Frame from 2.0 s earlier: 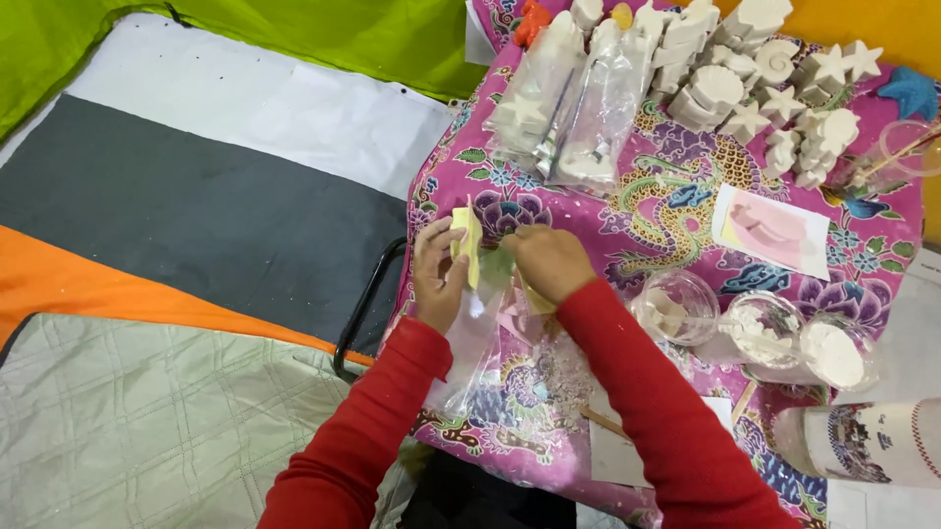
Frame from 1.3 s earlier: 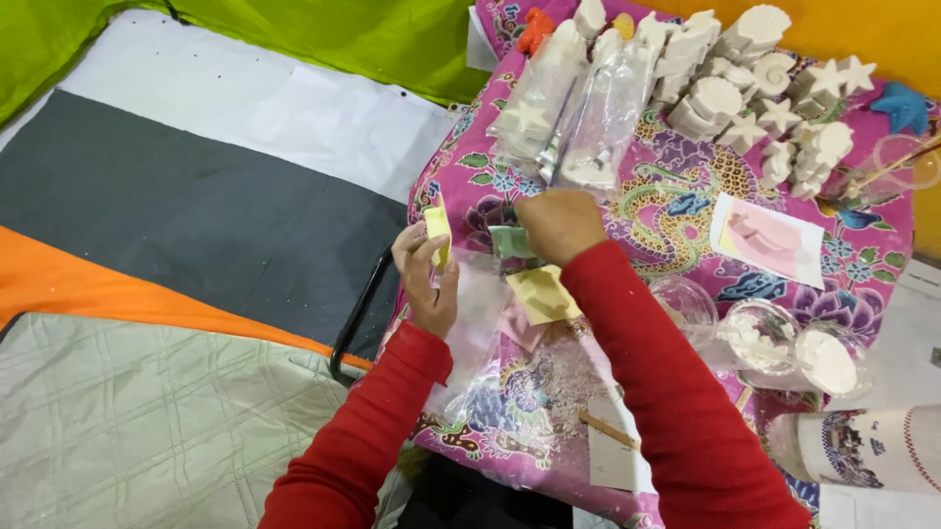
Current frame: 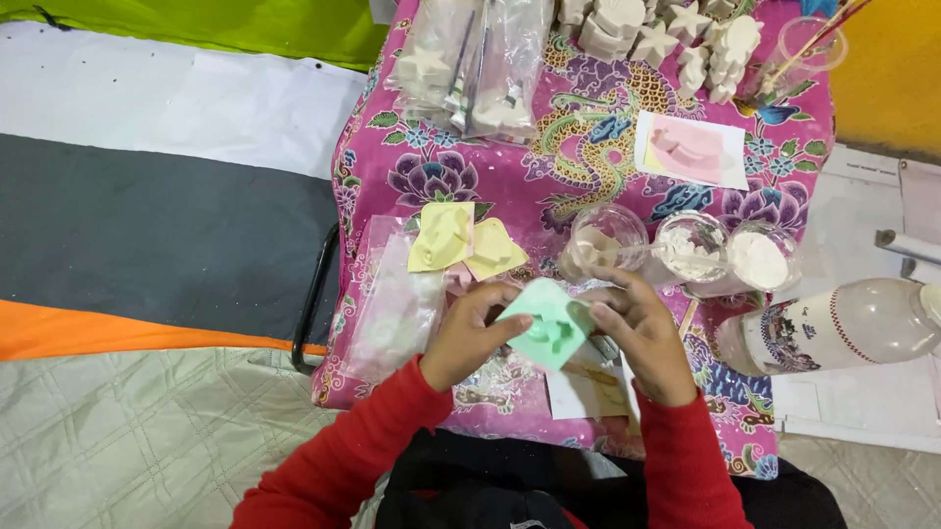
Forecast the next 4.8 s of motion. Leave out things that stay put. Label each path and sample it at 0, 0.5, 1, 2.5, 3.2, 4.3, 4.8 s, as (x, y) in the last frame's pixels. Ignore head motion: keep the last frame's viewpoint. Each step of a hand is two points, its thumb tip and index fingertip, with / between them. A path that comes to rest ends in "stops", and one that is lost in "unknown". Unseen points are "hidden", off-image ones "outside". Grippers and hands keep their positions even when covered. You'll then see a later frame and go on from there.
green silicone mold: (545, 323) (546, 338) (533, 315) (536, 318) (542, 300) stops
clear plastic cup of plaster mix: (604, 244) (604, 244) (604, 244) (604, 244) (604, 244) (605, 238) (541, 288)
clear plastic spoon: hidden (624, 252) (624, 252) (624, 252) (624, 252) (620, 247) (557, 298)
left hand: (531, 318)/(530, 304) (537, 352)/(531, 326) (513, 317)/(498, 272) (520, 306)/(513, 272) (520, 301)/(520, 291) (620, 271)/(565, 174) (570, 309)/(520, 247)
right hand: (594, 308)/(594, 270) (561, 348)/(570, 316) (563, 313)/(570, 280) (588, 309)/(610, 291) (565, 308)/(566, 300) (632, 288)/(659, 266) (569, 313)/(586, 288)

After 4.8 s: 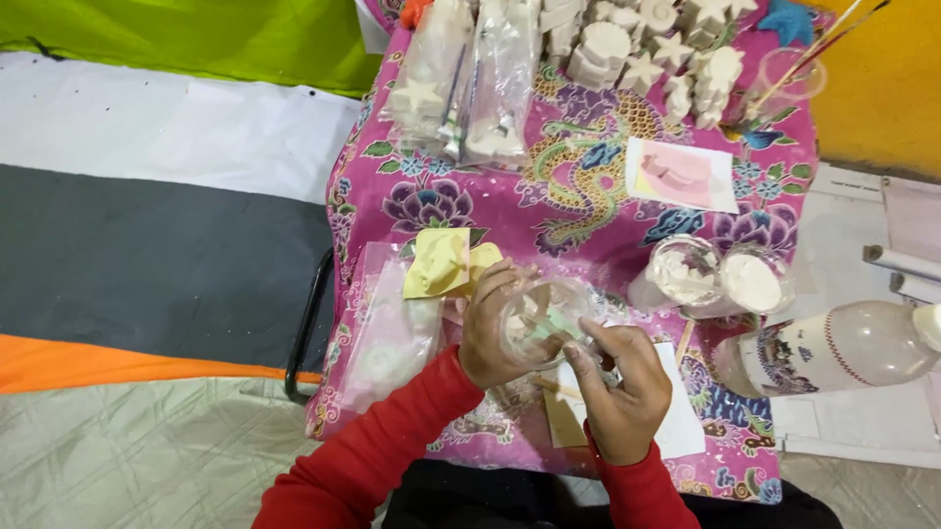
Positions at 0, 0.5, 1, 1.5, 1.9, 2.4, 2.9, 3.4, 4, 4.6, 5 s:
clear plastic cup of plaster mix: (541, 323) (518, 328) (510, 318) (525, 322) (510, 319) (516, 321) (510, 323) (509, 335) stops
clear plastic spoon: (556, 329) (533, 346) (544, 341) (524, 350) (540, 325) (536, 331) (526, 334) (516, 336) (509, 352) (519, 340) (517, 338)
left hand: (570, 341)/(519, 282) (541, 321)/(507, 311) (542, 327)/(506, 288) (543, 348)/(508, 298) (540, 329)/(533, 301) (539, 337)/(507, 290) (533, 344)/(491, 287) (534, 356)/(505, 304) (528, 367)/(499, 315) (532, 361)/(504, 314) (534, 371)/(506, 315)
right hand: (569, 347)/(586, 322) (540, 350)/(540, 337) (575, 344)/(566, 337) (531, 357)/(521, 341) (559, 332)/(547, 327) (564, 340)/(553, 337) (543, 366)/(534, 352) (532, 354)/(522, 350) (523, 364)/(517, 360) (536, 357)/(521, 347) (534, 358)/(524, 353)

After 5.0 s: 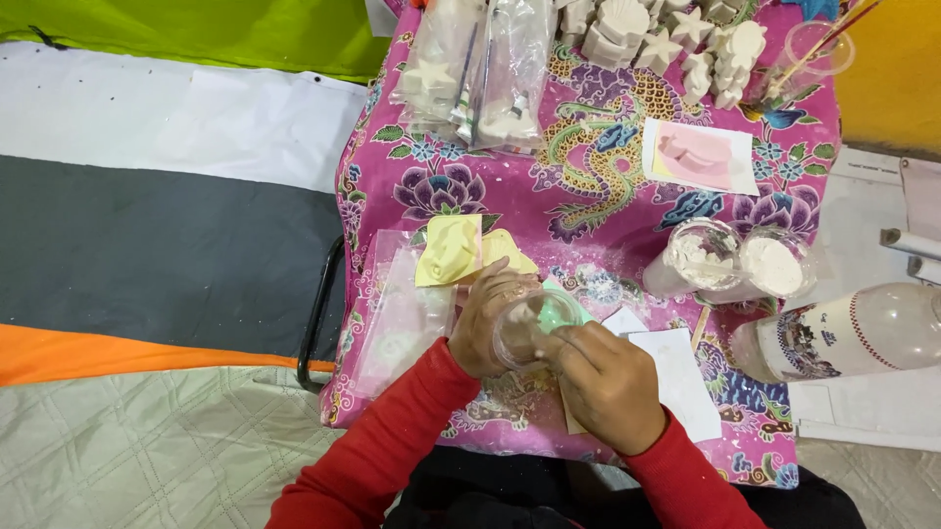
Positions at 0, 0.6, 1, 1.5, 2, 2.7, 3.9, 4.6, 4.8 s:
clear plastic cup of plaster mix: (528, 325) (526, 312) (523, 300) (489, 277) (487, 277) (492, 281) (529, 311) (487, 281) (487, 281)
clear plastic spoon: (532, 323) (551, 330) (552, 308) (618, 310) (598, 318) (591, 320) (555, 321) (614, 323) (599, 319)
left hand: (551, 356)/(522, 299) (557, 330)/(524, 294) (549, 309)/(510, 268) (528, 293)/(463, 244) (523, 288)/(457, 242) (528, 294)/(467, 246) (551, 320)/(521, 281) (530, 291)/(453, 254) (522, 286)/(458, 249)
right hand: (552, 342)/(542, 338) (585, 324)/(572, 322) (609, 311)/(597, 308) (693, 325)/(681, 317) (657, 330)/(647, 326) (644, 335)/(631, 330) (606, 328)/(593, 326) (684, 338)/(673, 340) (657, 334)/(647, 330)

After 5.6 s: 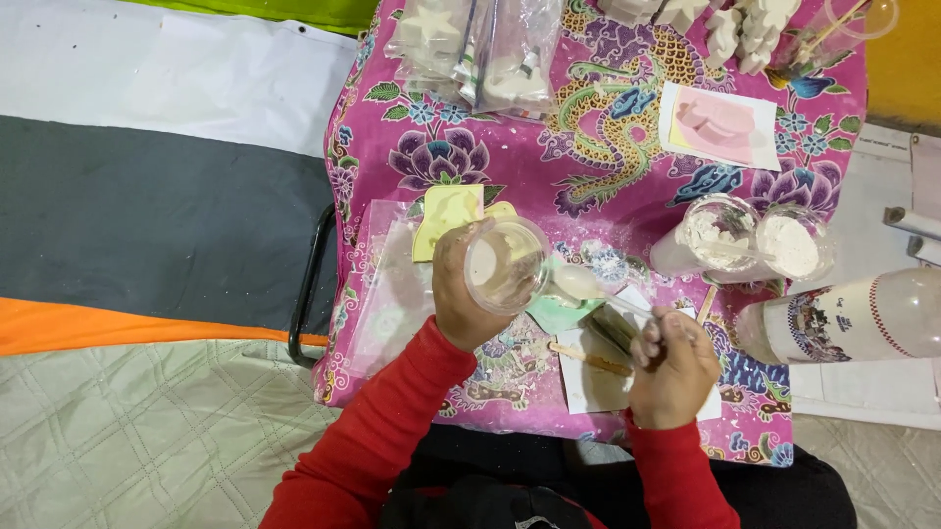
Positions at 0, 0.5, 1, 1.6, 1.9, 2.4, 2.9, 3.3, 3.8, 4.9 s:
clear plastic cup of plaster mix: (501, 264) (523, 286) (536, 288) (489, 254) (489, 253) (492, 256) (513, 274) (520, 288) (512, 266) (481, 252)
clear plastic spoon: (606, 295) (559, 297) (564, 299) (613, 296) (605, 298) (594, 306) (593, 292) (560, 305) (612, 292) (591, 303)
left hand: (535, 269)/(473, 231) (560, 301)/(551, 277) (559, 292)/(529, 251) (529, 263)/(452, 220) (527, 260)/(453, 219) (527, 265)/(458, 222) (549, 288)/(497, 243) (555, 295)/(564, 282) (547, 278)/(487, 231) (524, 262)/(445, 219)
right hand: (673, 318)/(660, 314) (591, 305)/(580, 299) (622, 306)/(608, 304) (685, 310)/(671, 308) (666, 311)/(653, 309) (638, 322)/(624, 320) (682, 320)/(665, 323) (589, 309)/(575, 305) (688, 312)/(682, 310) (634, 318)/(620, 315)

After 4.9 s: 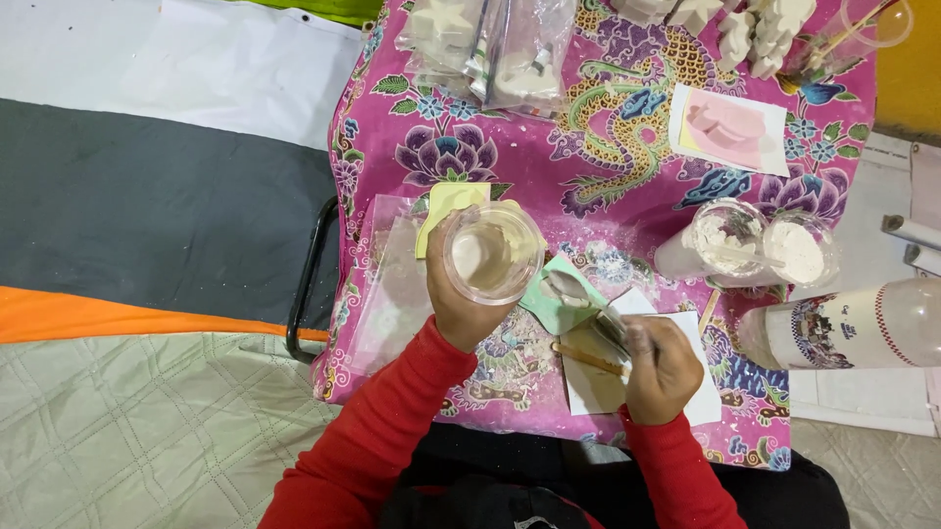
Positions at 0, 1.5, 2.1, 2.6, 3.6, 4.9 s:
green silicone mold: (562, 295) (567, 291) (578, 284) stops
clear plastic cup of plaster mix: (488, 253) (522, 229) stops
clear plastic spoon: (595, 306) (543, 248) stops
left hand: (531, 263)/(452, 218) (561, 252)/(491, 182) stops
right hand: (639, 322)/(625, 319) (607, 296)/(593, 281) (610, 260)/(600, 255) (611, 260)/(603, 247) (603, 249)/(599, 225) (614, 291)/(621, 252)

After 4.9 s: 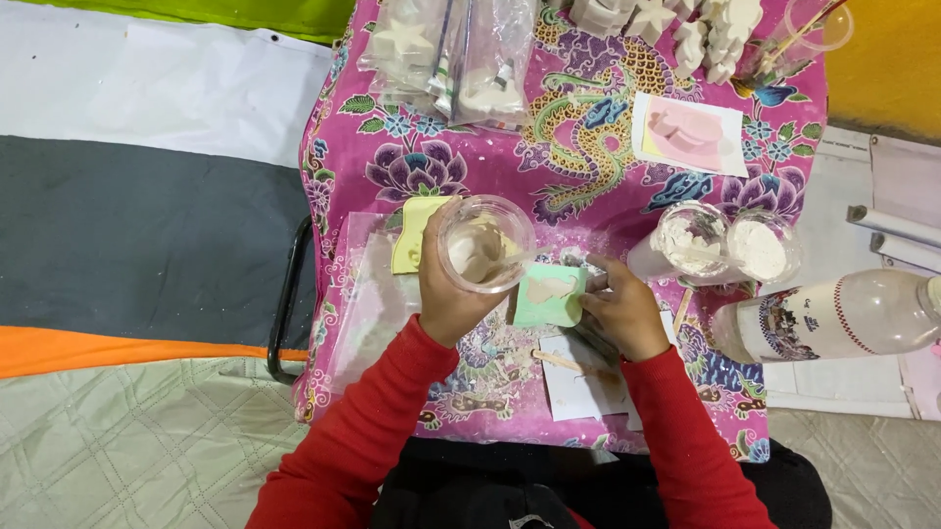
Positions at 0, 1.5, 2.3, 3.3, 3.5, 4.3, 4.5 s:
clear plastic cup of plaster mix: (484, 245) (488, 245) (496, 264) (515, 298) (519, 302) (528, 291) (518, 283)
clear plastic spoon: (509, 260) (515, 261) (533, 279) (528, 316) (521, 306) (547, 291) (544, 285)
left hand: (522, 269)/(453, 201) (526, 271)/(456, 202) (533, 283)/(475, 222) (545, 334)/(512, 264) (531, 293)/(508, 271) (547, 299)/(524, 261) (542, 288)/(506, 245)
right hand: (585, 298)/(590, 259) (593, 299)/(602, 248) (628, 298)/(627, 261) (540, 332)/(537, 313) (538, 325)/(520, 322) (595, 304)/(580, 297) (607, 298)/(593, 291)

